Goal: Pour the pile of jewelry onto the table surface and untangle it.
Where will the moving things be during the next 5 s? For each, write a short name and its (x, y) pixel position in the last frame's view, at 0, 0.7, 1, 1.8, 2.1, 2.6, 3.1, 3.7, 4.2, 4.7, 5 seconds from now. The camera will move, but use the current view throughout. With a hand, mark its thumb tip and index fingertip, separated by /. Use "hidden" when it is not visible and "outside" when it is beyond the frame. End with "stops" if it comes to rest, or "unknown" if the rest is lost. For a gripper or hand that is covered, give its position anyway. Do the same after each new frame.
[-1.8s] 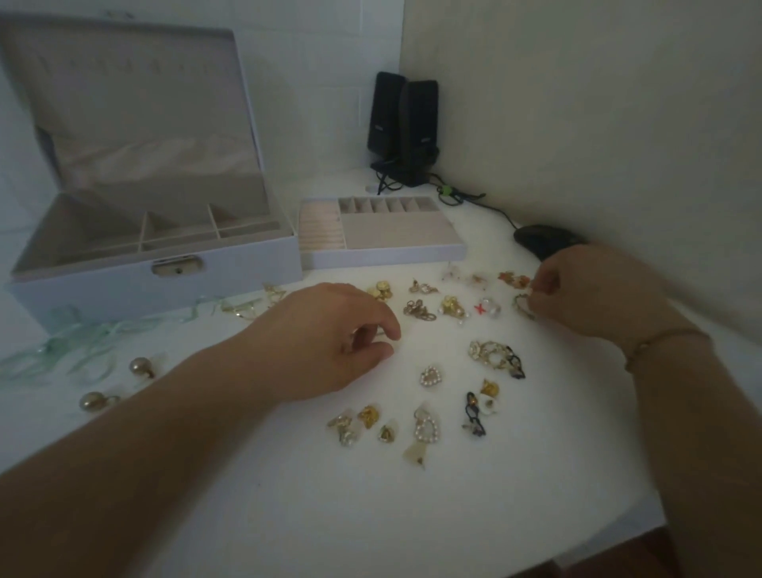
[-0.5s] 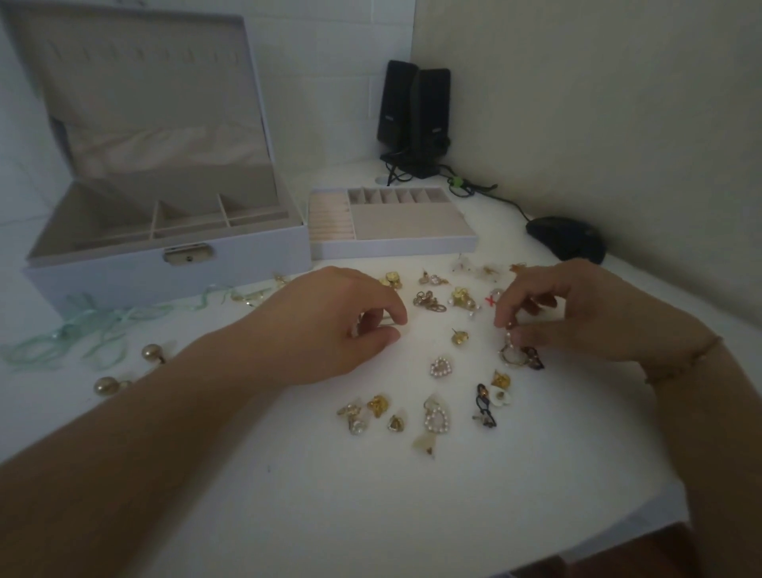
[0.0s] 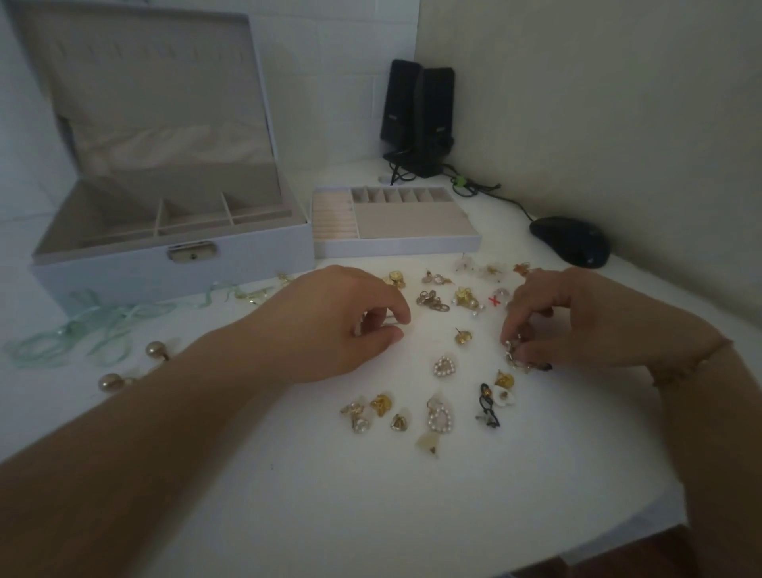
gold bamboo hoop earrings: (516, 352) (512, 305) (305, 358) (130, 434) stops
gold ball earring: (112, 383) (112, 383) (112, 383) (104, 384) (133, 361) hidden hidden (145, 351) stops
amber gold stud earring: (381, 404) (381, 404) (381, 404) (381, 404) (381, 404) (381, 404) (381, 404) (381, 404) (370, 396) (383, 382) (391, 375)
left hand: (402, 326)/(412, 317) (381, 289)/(391, 282) (201, 130)/(215, 129) (118, 386)/(162, 306) (146, 372)/(172, 330) (201, 288)/(208, 291) (242, 321)/(246, 316) (370, 420)/(358, 385) (364, 417)/(361, 395) (377, 397)/(397, 377) (362, 385)/(386, 382)
right hand: (510, 359)/(505, 345) (494, 292)/(494, 291) (295, 350)/(291, 342) (144, 264)/(144, 269) (358, 191)/(357, 193) (357, 425)/(309, 385) (352, 388)/(358, 381) (404, 362)/(391, 359) (363, 414)/(359, 396) (382, 377)/(380, 371) (381, 374)/(372, 370)

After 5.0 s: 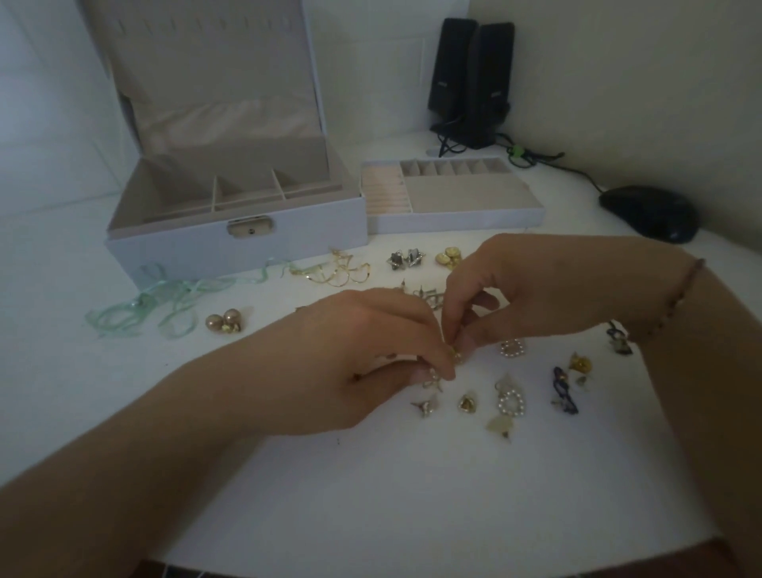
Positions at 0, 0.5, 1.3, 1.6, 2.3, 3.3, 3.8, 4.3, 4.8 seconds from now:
small crystal stud earring: (467, 404) (459, 410) (343, 303) (352, 325) (317, 371) (306, 372) hidden hidden hidden
round pale gold earring: (431, 380) (430, 378) (427, 374) (427, 374) hidden (428, 375) (349, 373) (355, 362) (360, 351)
left hand: (428, 363)/(453, 361) (461, 411)/(463, 402) (340, 315)/(354, 296) (329, 351)/(350, 311) (313, 392)/(353, 311) (313, 380)/(329, 366) (307, 376)/(318, 351) (371, 375)/(362, 364) (370, 355)/(370, 350)
right hand: (447, 352)/(436, 349) (441, 325)/(422, 317) (340, 291)/(341, 291) (351, 324)/(351, 318) (325, 360)/(322, 357) (429, 389)/(402, 365) (341, 372)/(313, 355) (510, 309)/(500, 304) (517, 335)/(506, 318)

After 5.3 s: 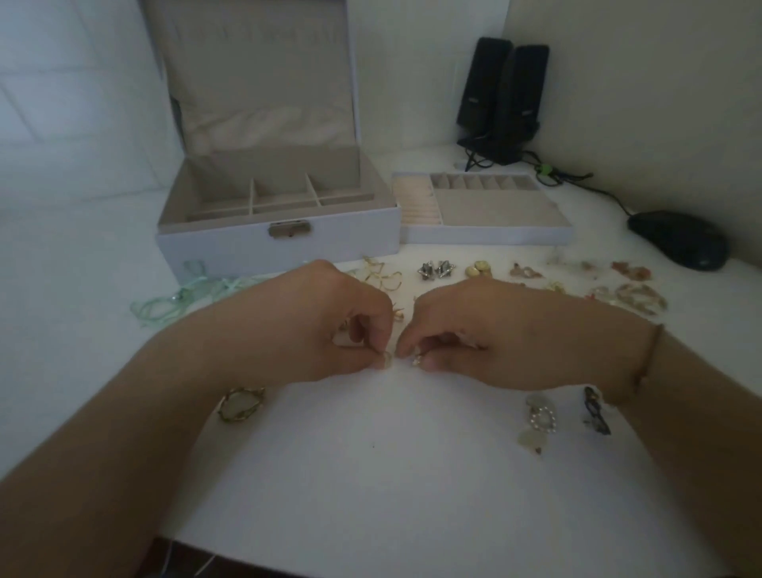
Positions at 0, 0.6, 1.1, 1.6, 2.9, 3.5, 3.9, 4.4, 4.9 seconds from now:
amber gold stud earring: (485, 364) (485, 364) (485, 364) (485, 364) (485, 364) (487, 364) (503, 345) (514, 350) (513, 349)
amber gold stud earring: (611, 385) (611, 385) (611, 385) (611, 385) (611, 385) (611, 385) (611, 385) (611, 385) (562, 291)
round pale gold earring: (386, 359) (384, 357) (394, 354) (404, 350) (397, 354) (397, 354) hidden hidden hidden
round pale gold earring: (416, 358) (398, 356) hidden hidden hidden hidden hidden hidden hidden
pearl heart earring: (544, 363) (544, 363) (544, 363) (496, 312) hidden (443, 347) hidden hidden hidden
pearl heart earring: (542, 416) (542, 416) (542, 416) (542, 416) (462, 341) (471, 360) (472, 355) (466, 363) hidden
left hand: (388, 364)/(380, 348) (384, 359)/(377, 343) (413, 351)/(417, 326) (413, 359)/(418, 348) (437, 380)/(450, 355) (437, 375)/(460, 342) (448, 388)/(469, 357) (459, 379)/(474, 350) (534, 336)/(514, 304)
right hand: (415, 355)/(391, 355) (400, 348)/(388, 345) (520, 350)/(503, 342) (484, 325)/(482, 311) (458, 335)/(460, 328) (486, 379)/(471, 358) (497, 351)/(500, 342) (606, 399)/(578, 377) (547, 316)/(548, 313)

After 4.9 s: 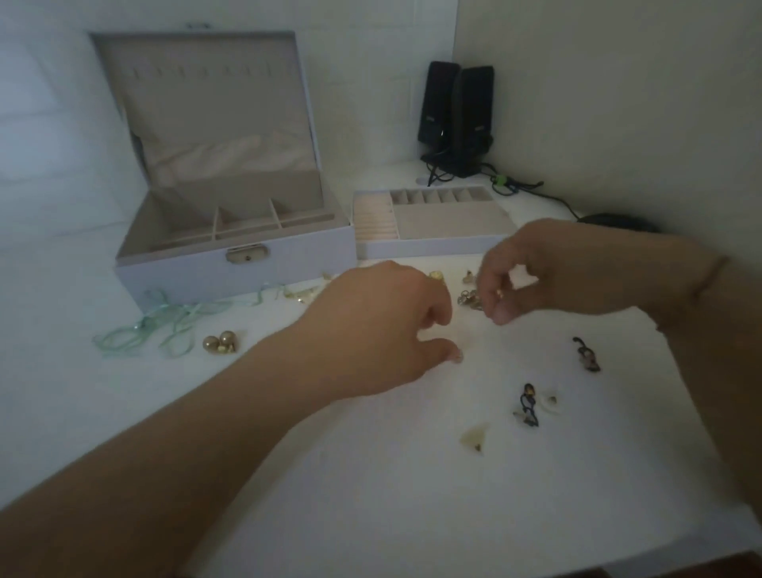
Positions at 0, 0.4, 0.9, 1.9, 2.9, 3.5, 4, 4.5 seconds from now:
amber gold stud earring: (499, 296) (478, 329) (465, 346) (470, 354) stops
black cat earring: (527, 405) (527, 405) (527, 405) (519, 410) (523, 387) (501, 340) (488, 343) (488, 343)
black cat earring: (586, 355) (586, 355) (586, 355) hidden (548, 344) (522, 360) stops
white flower stud earring: (474, 440) (474, 440) (474, 440) (474, 440) (474, 440) (474, 440) (476, 378) (479, 321)
white flower stud earring: (550, 399) (550, 399) (550, 399) (550, 399) (550, 399) (550, 399) (518, 352) (487, 305)
left hand: (470, 340)/(456, 311) (469, 338)/(467, 339) (458, 348)/(460, 334) (454, 336)/(457, 329) (530, 402)/(521, 392) (501, 357)/(495, 347) (494, 389)/(498, 378) (475, 330)/(476, 312)
right hand: (486, 321)/(486, 317) (474, 338)/(461, 331) (457, 353)/(452, 341) (506, 406)/(497, 400) (542, 360)/(533, 339) (548, 378)/(527, 354) (529, 401)/(531, 386) (490, 307)/(468, 305)

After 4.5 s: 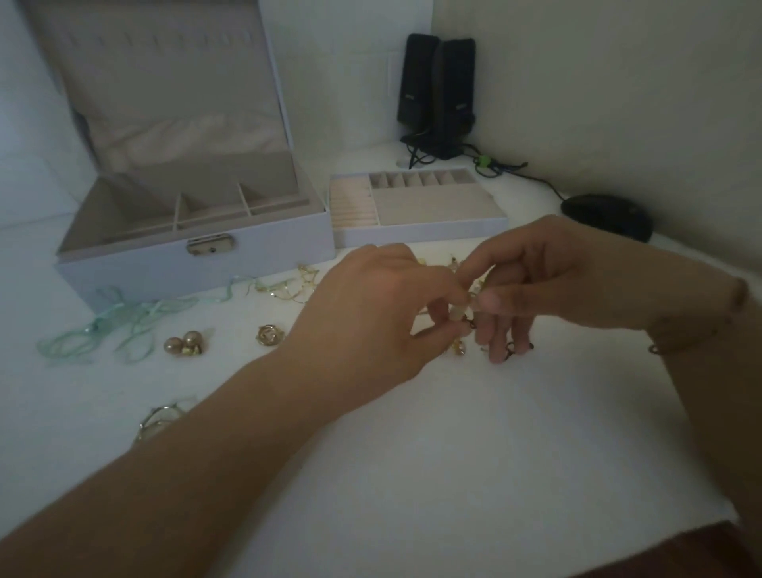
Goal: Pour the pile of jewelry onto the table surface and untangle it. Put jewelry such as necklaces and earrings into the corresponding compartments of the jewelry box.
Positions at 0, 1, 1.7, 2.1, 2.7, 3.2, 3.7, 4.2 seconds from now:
white flower stud earring: (475, 294) (558, 354) hidden hidden hidden hidden hidden hidden
mint green ribbon earrings: (102, 329) (102, 329) (102, 329) (102, 329) (102, 329) (162, 307) outside outside
left hand: (462, 322)/(463, 302) (523, 331)/(496, 331) (499, 334)/(492, 345) (512, 344)/(500, 331) (137, 301)/(105, 294) (156, 296)/(167, 300) outside outside
right hand: (478, 297)/(454, 295) (553, 313)/(532, 308) (554, 378)/(542, 391) (569, 338)/(546, 325) (284, 243)/(283, 218) (245, 285)/(261, 264) (280, 287)/(275, 273) (285, 287)/(278, 275)

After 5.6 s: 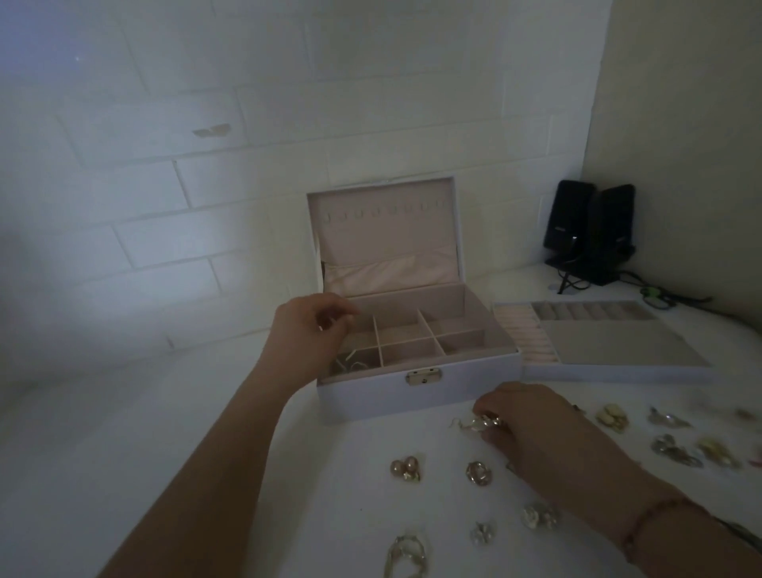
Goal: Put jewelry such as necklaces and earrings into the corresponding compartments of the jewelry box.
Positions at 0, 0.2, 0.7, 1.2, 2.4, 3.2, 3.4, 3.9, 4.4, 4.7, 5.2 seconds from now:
wavy gold wire earrings: (480, 422) (491, 418) (401, 340) hidden (420, 374) (420, 374) (420, 374) (420, 374) (420, 374) (420, 374) hidden
translucent flower earrings: (729, 412) (729, 412) (729, 412) (729, 412) (729, 412) (729, 412) (729, 412) (728, 406) (565, 335) (473, 361) hidden
left hand: (351, 317)/(360, 312) (382, 342)/(379, 341) (392, 382)/(383, 331) (403, 382)/(402, 366) (399, 389)/(392, 390) (419, 382)/(425, 363) (423, 378)/(429, 366) (431, 379)/(428, 367) (401, 352)/(403, 355) (402, 353)/(402, 356) (408, 364)/(409, 364)
right hand: (490, 430)/(479, 425) (489, 446)/(477, 426) (401, 344)/(394, 334) (517, 307)/(490, 300) (567, 414)/(537, 402) outside outside (703, 425)/(681, 398) (562, 337)/(555, 331) (484, 337)/(477, 333) (684, 366)/(668, 367)

